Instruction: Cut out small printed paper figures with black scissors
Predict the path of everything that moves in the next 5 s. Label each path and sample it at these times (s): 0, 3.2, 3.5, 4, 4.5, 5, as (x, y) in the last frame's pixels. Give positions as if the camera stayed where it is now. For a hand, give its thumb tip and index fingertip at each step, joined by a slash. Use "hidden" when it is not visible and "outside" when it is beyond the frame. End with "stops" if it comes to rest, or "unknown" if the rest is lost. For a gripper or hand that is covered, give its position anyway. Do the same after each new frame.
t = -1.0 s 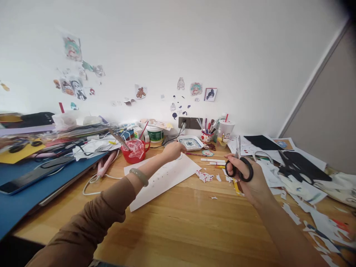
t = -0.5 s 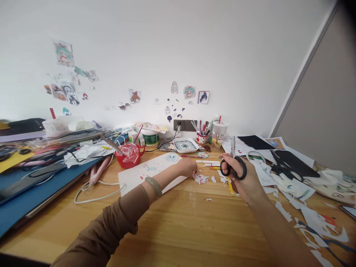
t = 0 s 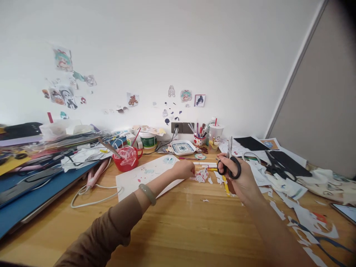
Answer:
black-handled scissors: (229, 162) (206, 195) (206, 194) (208, 195) (208, 185) (194, 169)
small paper piece with red printed figures: (201, 175) (182, 167) (180, 165) (182, 165) (180, 164) (185, 165)
left hand: (195, 176)/(194, 176) (181, 173)/(179, 175) (181, 173)/(178, 171) (182, 175)/(179, 172) (180, 171)/(179, 171) (182, 172)/(181, 171)

